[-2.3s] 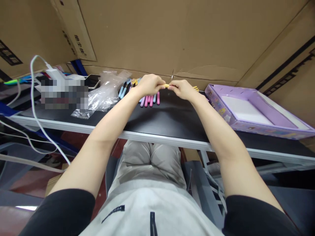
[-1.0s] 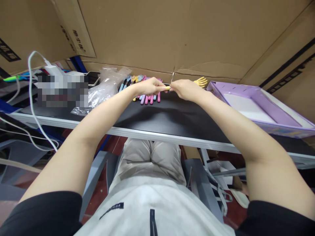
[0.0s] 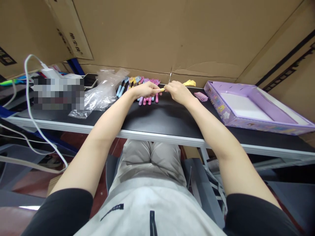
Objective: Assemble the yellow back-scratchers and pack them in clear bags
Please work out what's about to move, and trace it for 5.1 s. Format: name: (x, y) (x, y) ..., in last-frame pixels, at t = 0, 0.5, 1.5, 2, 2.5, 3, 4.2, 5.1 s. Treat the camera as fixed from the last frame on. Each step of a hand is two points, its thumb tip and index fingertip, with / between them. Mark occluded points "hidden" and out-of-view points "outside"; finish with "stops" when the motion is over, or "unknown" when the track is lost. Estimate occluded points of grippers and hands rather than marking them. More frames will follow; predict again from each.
yellow back-scratcher claw with metal shaft: (182, 86) (176, 94) (181, 81) (178, 91) (178, 94) (185, 82) (185, 86) (182, 84)
yellow back-scratcher handle: (158, 90) (156, 93) (156, 90) (156, 94) (159, 93) (155, 91) (155, 91) (147, 94)
left hand: (170, 90)/(159, 97) (162, 94)/(156, 97) (165, 91)/(155, 94) (162, 95)/(155, 98) (159, 93)/(158, 96) (168, 89)/(157, 96) (165, 92)/(157, 99) (160, 92)/(150, 101)
right hand: (165, 89)/(162, 93) (160, 94)/(159, 96) (162, 86)/(161, 91) (162, 93)/(161, 96) (159, 93)/(163, 98) (163, 87)/(162, 92) (163, 89)/(161, 93) (166, 88)/(163, 92)

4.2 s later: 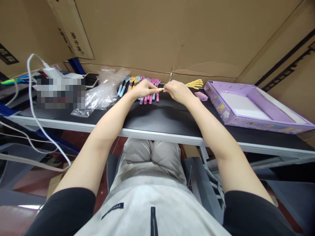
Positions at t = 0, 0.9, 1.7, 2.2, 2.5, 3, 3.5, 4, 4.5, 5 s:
yellow back-scratcher claw with metal shaft: (185, 86) (183, 83) (180, 88) (184, 87) (177, 89) (169, 91) (170, 91) (175, 91) (176, 92) (176, 89)
yellow back-scratcher handle: (156, 90) (148, 94) (145, 94) (141, 90) (142, 89) (144, 90) (146, 92) (145, 84) (139, 81) hidden
left hand: (166, 91)/(157, 98) (160, 92)/(151, 100) (157, 93)/(149, 99) (152, 86)/(148, 92) (152, 85)/(149, 91) (154, 86)/(149, 90) (150, 92)/(153, 85) (146, 88)/(149, 82) (139, 87)/(141, 78) (130, 88)/(128, 81)
right hand: (164, 89)/(162, 92) (166, 88)/(163, 91) (166, 91)/(163, 93) (172, 91)/(168, 93) (169, 93)/(165, 95) (170, 95)/(164, 94) (171, 97)/(165, 90) (175, 97)/(169, 93) (178, 98)/(171, 92) (175, 95)/(168, 91)

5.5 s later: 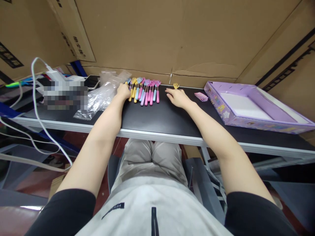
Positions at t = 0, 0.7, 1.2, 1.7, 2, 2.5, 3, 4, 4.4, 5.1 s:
yellow back-scratcher handle: hidden (128, 81) (128, 85) (128, 88) stops
clear plastic bags: (101, 96) (100, 97) (95, 96) (92, 96) (96, 93) (102, 89) (105, 86) stops
pink back-scratcher claw with metal shaft: (157, 84) (165, 85) stops
left hand: (130, 90)/(129, 88) (129, 92)/(131, 86) (122, 93)/(123, 86) (126, 82)/(120, 77) unknown
right hand: (168, 95)/(163, 91) (163, 98)/(160, 97) stops

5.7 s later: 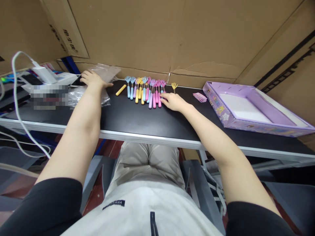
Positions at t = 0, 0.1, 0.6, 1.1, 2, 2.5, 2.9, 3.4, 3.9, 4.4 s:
pink back-scratcher claw with metal shaft: (163, 85) (163, 85) (163, 85) (163, 84) (155, 71) (179, 90) (182, 90) (187, 90) (189, 91) (190, 93)
left hand: (114, 85)/(88, 70) (116, 82)/(96, 67) (116, 89)/(114, 85) (129, 85)/(125, 78) (161, 83)/(158, 90) (159, 95)/(155, 96) (159, 90)/(157, 91) (162, 92)/(155, 95) (163, 92)/(159, 94) (167, 92)/(159, 98)
right hand: (161, 100)/(158, 97) (161, 100)/(157, 97) (162, 100)/(158, 97) (164, 98)/(162, 99) (158, 95)/(156, 89) (160, 92)/(156, 90) (162, 89)/(163, 92) (163, 90)/(162, 93) (166, 91)/(166, 91) (166, 93)/(167, 94)

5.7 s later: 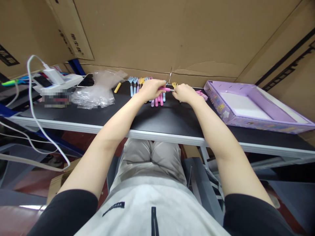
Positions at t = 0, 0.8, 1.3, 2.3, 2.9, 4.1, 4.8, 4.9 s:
pink back-scratcher claw with metal shaft: (190, 92) (190, 92) (190, 93) (190, 93) (190, 93) (189, 86) (189, 89) (189, 90)
pink back-scratcher handle: (164, 89) (163, 90) (162, 90) (161, 90) (161, 90) (160, 86) stops
left hand: (164, 90)/(162, 92) (166, 91)/(162, 92) (164, 91)/(160, 92) (167, 91)/(159, 94) (165, 91)/(160, 92) (163, 88)/(160, 89) (159, 88)/(160, 87) (159, 88)/(160, 86)
right hand: (173, 92)/(172, 94) (174, 92)/(174, 94) (173, 93)/(173, 94) (173, 93)/(173, 94) (174, 93)/(174, 94) (169, 87)/(166, 88) (167, 88)/(165, 90) (166, 88)/(165, 90)

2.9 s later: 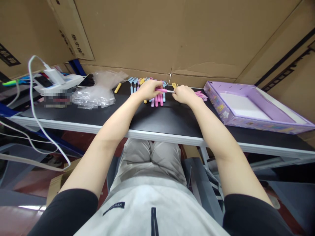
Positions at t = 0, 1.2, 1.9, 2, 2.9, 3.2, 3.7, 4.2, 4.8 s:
pink back-scratcher claw with metal shaft: (190, 93) (188, 86) (189, 90) (189, 90) (183, 88) (183, 88) (183, 88) (192, 90) (181, 86)
pink back-scratcher handle: (161, 90) (160, 86) (159, 86) (159, 85) (156, 82) (156, 82) (155, 80) (126, 80) hidden
left hand: (165, 92)/(160, 93) (163, 88)/(160, 90) (159, 88)/(160, 87) (159, 88)/(160, 87) (156, 84)/(156, 84) (155, 85)/(158, 82) (153, 82)/(154, 81) (130, 84)/(128, 81) (127, 88)/(126, 85)
right hand: (174, 94)/(174, 95) (169, 87)/(165, 89) (167, 88)/(165, 91) (166, 88)/(165, 91) (169, 87)/(170, 91) (169, 86)/(170, 90) (175, 87)/(176, 91) (179, 89)/(180, 89) (175, 88)/(172, 88)

